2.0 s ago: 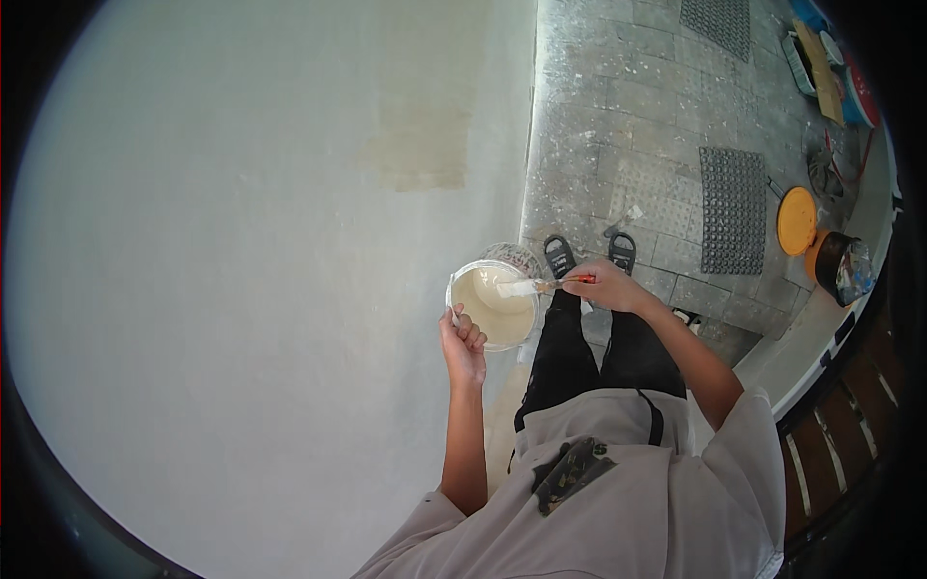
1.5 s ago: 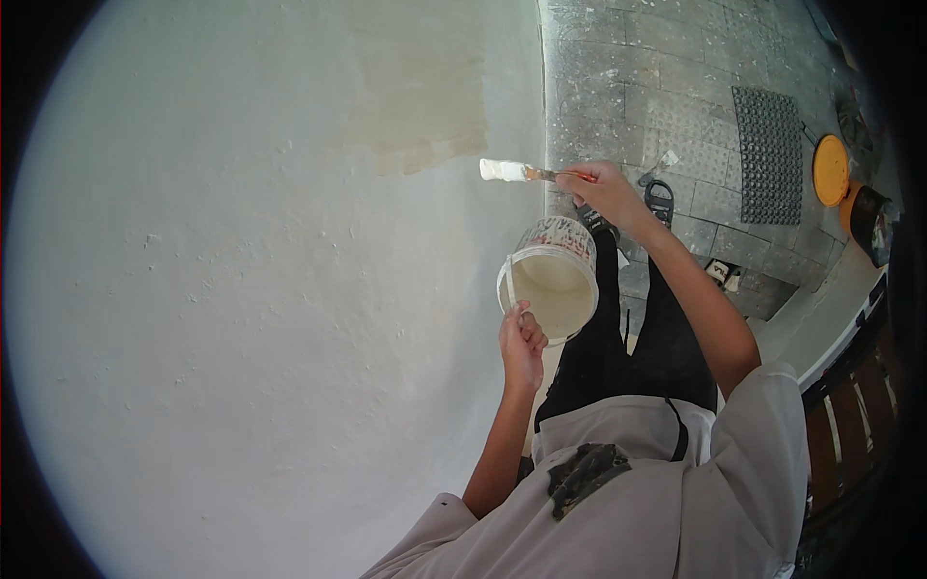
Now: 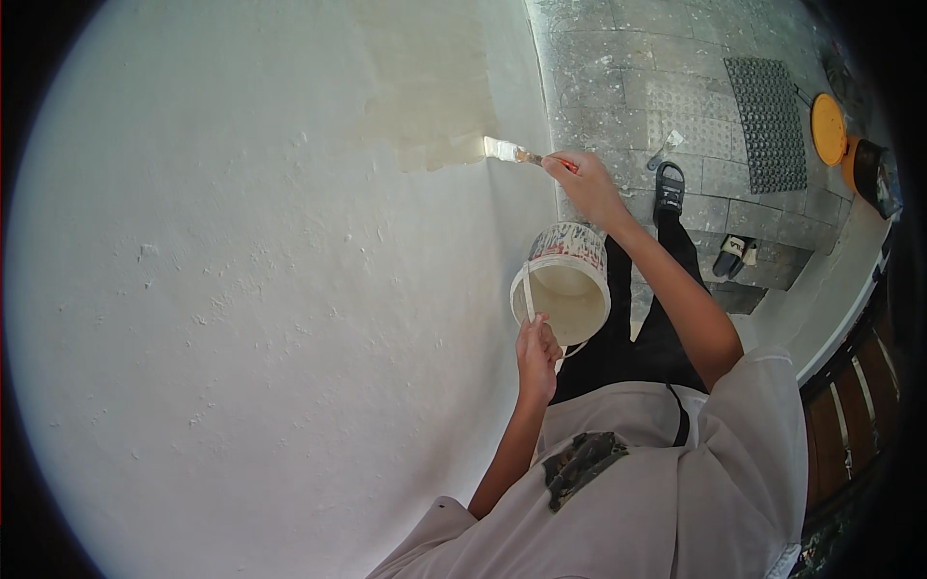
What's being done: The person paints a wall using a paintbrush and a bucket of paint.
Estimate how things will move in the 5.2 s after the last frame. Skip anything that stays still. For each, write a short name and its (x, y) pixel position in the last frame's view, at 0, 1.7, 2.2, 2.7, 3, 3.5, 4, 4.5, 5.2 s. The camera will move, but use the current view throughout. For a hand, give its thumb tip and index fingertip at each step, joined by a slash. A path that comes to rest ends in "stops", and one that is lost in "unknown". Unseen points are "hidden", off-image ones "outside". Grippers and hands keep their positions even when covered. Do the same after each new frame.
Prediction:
white paint bucket: (561, 289) (557, 295) (560, 297) (561, 296) (559, 296) (561, 296) (564, 296) (570, 298) (577, 302)
paintbrush with red-tipped handle: (526, 156) (505, 147) (511, 145) (497, 142) (479, 147) (469, 149) (517, 144) (533, 145) (635, 180)
right hand: (549, 160)/(549, 167) (543, 160)/(546, 180) (537, 146)/(544, 154) (524, 170)/(519, 154) (504, 164)/(495, 151) (487, 157)/(478, 156) (539, 147)/(532, 147) (552, 143)/(553, 146) (666, 185)/(657, 196)

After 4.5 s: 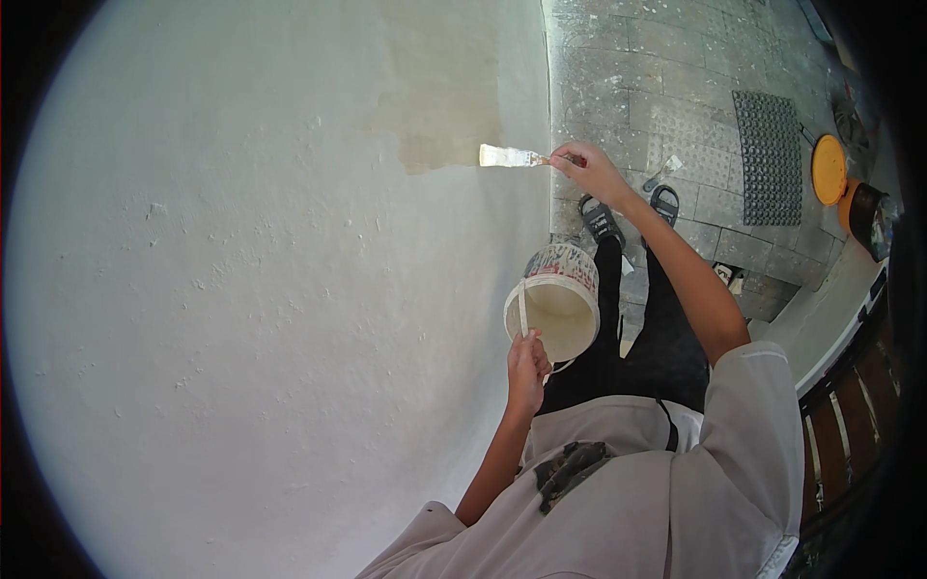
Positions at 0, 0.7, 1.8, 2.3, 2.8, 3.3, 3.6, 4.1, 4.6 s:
white paint bucket: (553, 307) (558, 312) (598, 330) (584, 367) (581, 369) (600, 377) (614, 373) (621, 373) (624, 350)
paintbrush with red-tipped handle: (533, 159) (624, 206) (644, 327) (591, 259) (582, 257) (578, 242) (587, 255) (659, 318) (695, 272)
left hand: (531, 331)/(539, 332) (533, 329)/(545, 329) (549, 309)/(575, 291) (554, 338)/(585, 313) (540, 346)/(575, 317) (546, 358)/(589, 321) (554, 353)/(597, 312) (565, 356)/(612, 317) (566, 333)/(604, 301)
right hand: (552, 160)/(552, 162) (653, 214)/(644, 222) (680, 337)/(682, 317) (609, 273)/(610, 262) (594, 276)/(592, 268) (596, 263)/(589, 253) (591, 280)/(585, 274) (675, 327)/(676, 301) (738, 254)/(720, 251)

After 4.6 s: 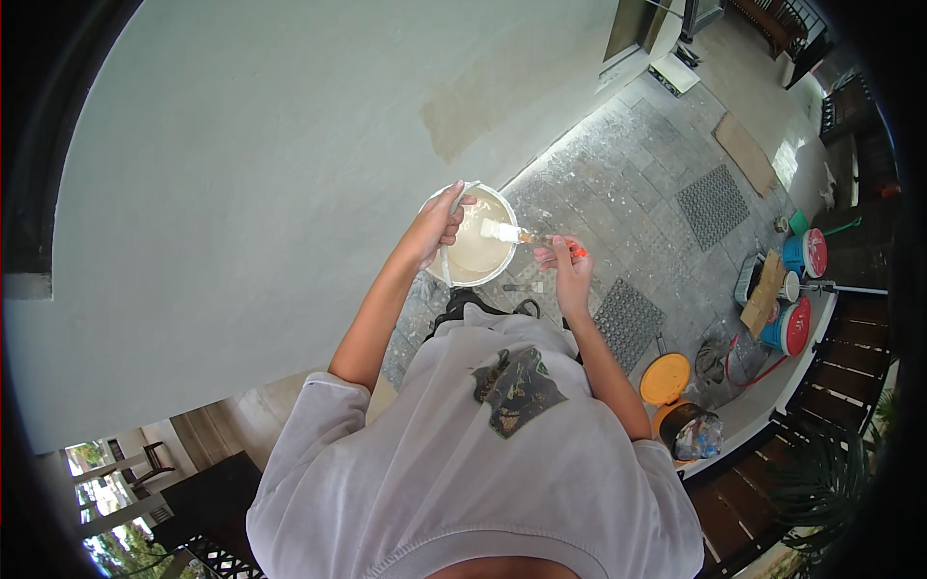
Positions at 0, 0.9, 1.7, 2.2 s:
white paint bucket: (468, 234) (431, 223) (409, 233) (404, 251)
paintbrush with red-tipped handle: (527, 237) (497, 226) (468, 182) (454, 180)
left hand: (458, 182)/(475, 203) (411, 178)/(430, 191) (380, 221)/(389, 231) (370, 247)/(379, 255)
right hand: (558, 237)/(547, 238) (526, 222)/(516, 225) (482, 188)/(475, 189) (461, 186)/(456, 188)

